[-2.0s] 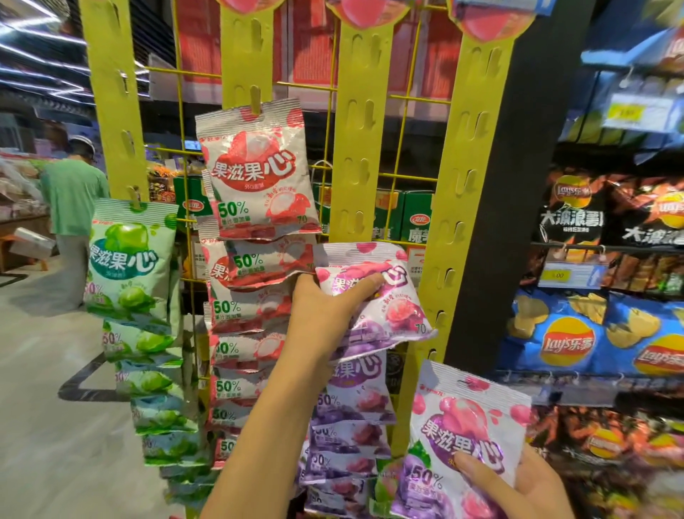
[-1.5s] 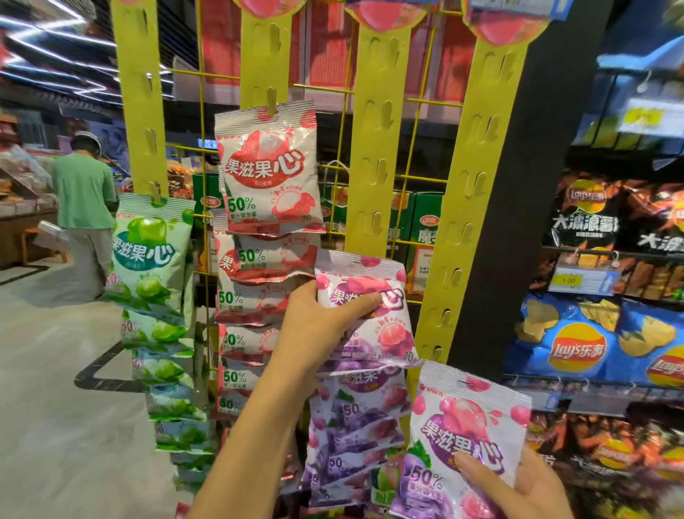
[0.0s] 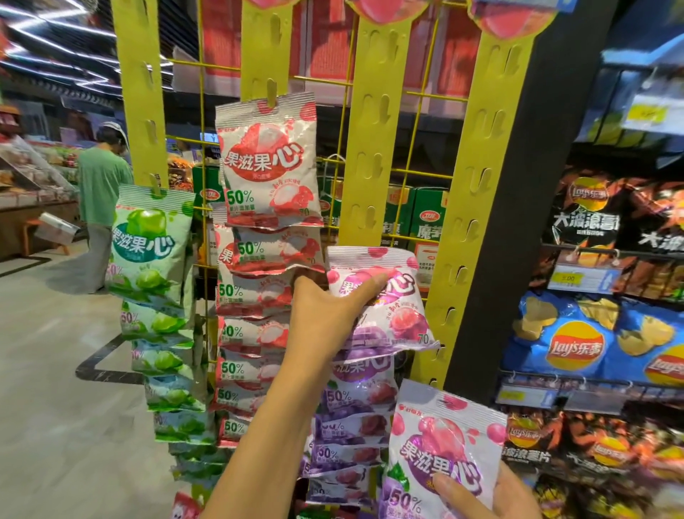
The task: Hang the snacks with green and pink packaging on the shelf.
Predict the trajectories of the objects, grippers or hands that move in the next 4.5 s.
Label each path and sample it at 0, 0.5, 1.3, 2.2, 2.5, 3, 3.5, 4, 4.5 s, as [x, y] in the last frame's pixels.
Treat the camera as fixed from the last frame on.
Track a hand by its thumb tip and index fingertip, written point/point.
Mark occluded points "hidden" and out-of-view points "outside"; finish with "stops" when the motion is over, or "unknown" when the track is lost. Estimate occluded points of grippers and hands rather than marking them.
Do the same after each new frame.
pink and purple gummy bag: hidden hidden hidden hidden hidden [353, 321] [347, 347] stops
pink and purple gummy bag: hidden hidden hidden hidden hidden [448, 424] [402, 324] [376, 270] [368, 252]

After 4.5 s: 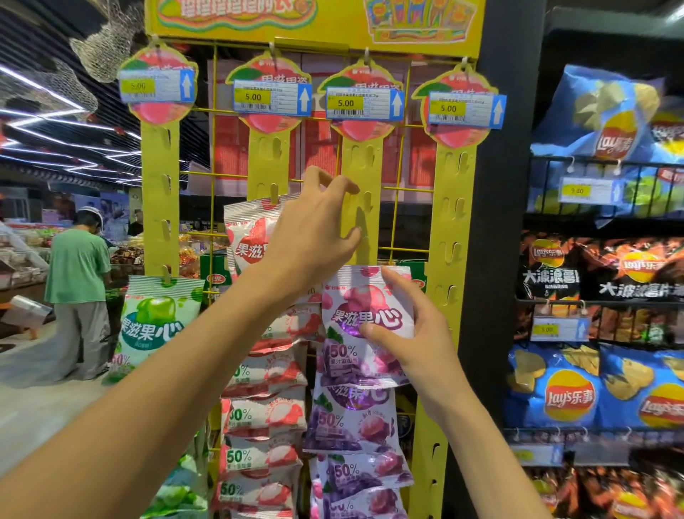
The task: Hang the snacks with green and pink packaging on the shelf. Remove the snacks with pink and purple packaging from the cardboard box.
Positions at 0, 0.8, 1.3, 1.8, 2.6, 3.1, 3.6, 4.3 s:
pink and purple gummy bag: [368, 325] [366, 348] [366, 349] [358, 342] stops
left hand: [362, 224]/[354, 187] [363, 223]/[357, 202] [362, 231]/[356, 204] [362, 259]/[358, 224] [571, 389]/[557, 331] outside outside outside
right hand: [359, 322]/[381, 265] [358, 350]/[374, 293] [364, 349]/[381, 292] [344, 350]/[379, 291] [586, 391]/[598, 304] outside outside outside

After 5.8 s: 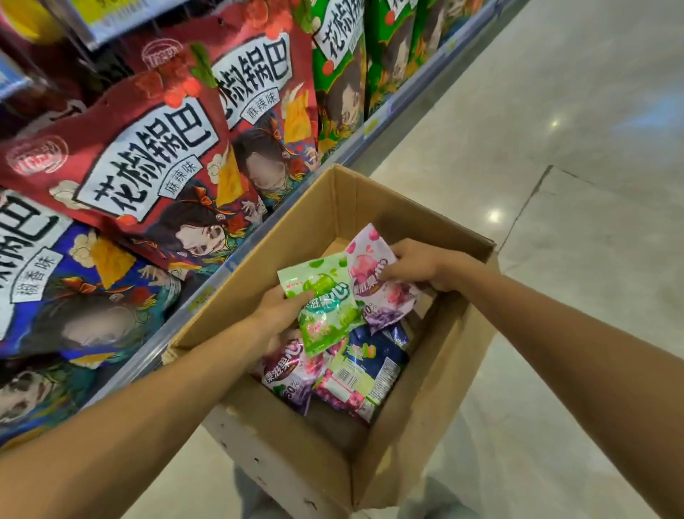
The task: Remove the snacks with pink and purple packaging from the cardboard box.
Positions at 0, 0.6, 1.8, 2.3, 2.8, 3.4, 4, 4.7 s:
pink and purple gummy bag: [377, 277] outside hidden hidden hidden hidden hidden hidden
green apple gummy bag: [322, 301] [26, 26] hidden hidden hidden hidden hidden hidden

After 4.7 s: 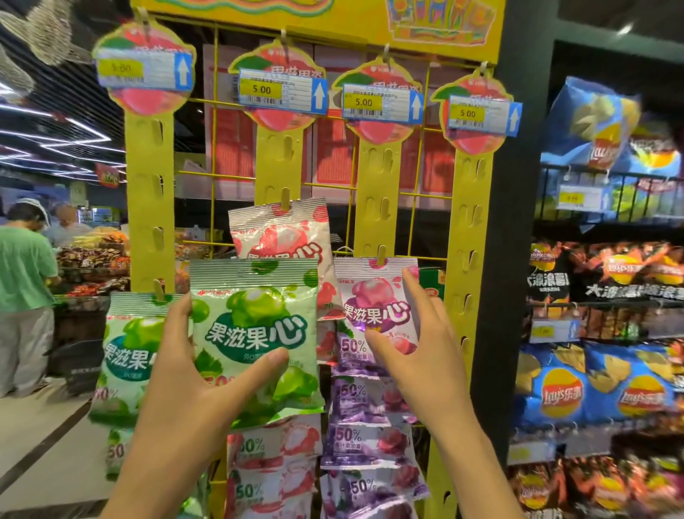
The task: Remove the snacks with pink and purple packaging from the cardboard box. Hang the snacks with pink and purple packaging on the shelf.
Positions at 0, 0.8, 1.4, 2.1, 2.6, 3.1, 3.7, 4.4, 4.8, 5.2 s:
green apple gummy bag: [255, 338] [187, 370] [101, 300] [129, 277] [131, 283] [138, 274] [141, 291] [158, 303] stops
left hand: [296, 360]/[205, 269] [208, 363]/[112, 303] [115, 296]/[48, 236] [132, 268]/[89, 221] [137, 280]/[93, 229] [142, 265]/[103, 215] [148, 291]/[109, 242] [148, 324]/[105, 260] [194, 315]/[177, 248] [494, 443]/[479, 358]
right hand: [367, 328]/[403, 266] [275, 308]/[272, 248] [162, 198]/[169, 162] [179, 193]/[174, 164] [181, 197]/[172, 167] [180, 194]/[171, 167] [187, 197]/[175, 168] [183, 202]/[178, 175] [265, 260]/[264, 211] [555, 430]/[555, 331]

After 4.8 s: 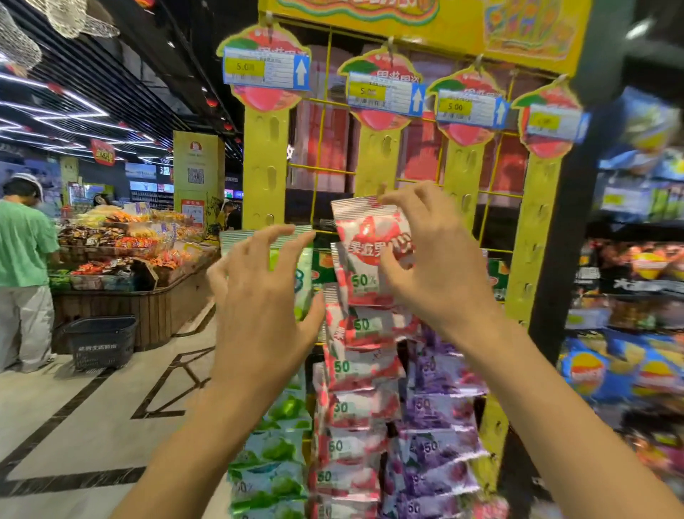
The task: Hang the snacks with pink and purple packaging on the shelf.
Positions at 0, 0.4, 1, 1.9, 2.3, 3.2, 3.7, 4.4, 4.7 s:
left hand: [321, 294]/[307, 235] [581, 406]/[562, 337] outside outside outside outside outside outside outside
right hand: [385, 248]/[384, 205] [633, 396]/[632, 316] outside outside outside outside outside outside outside

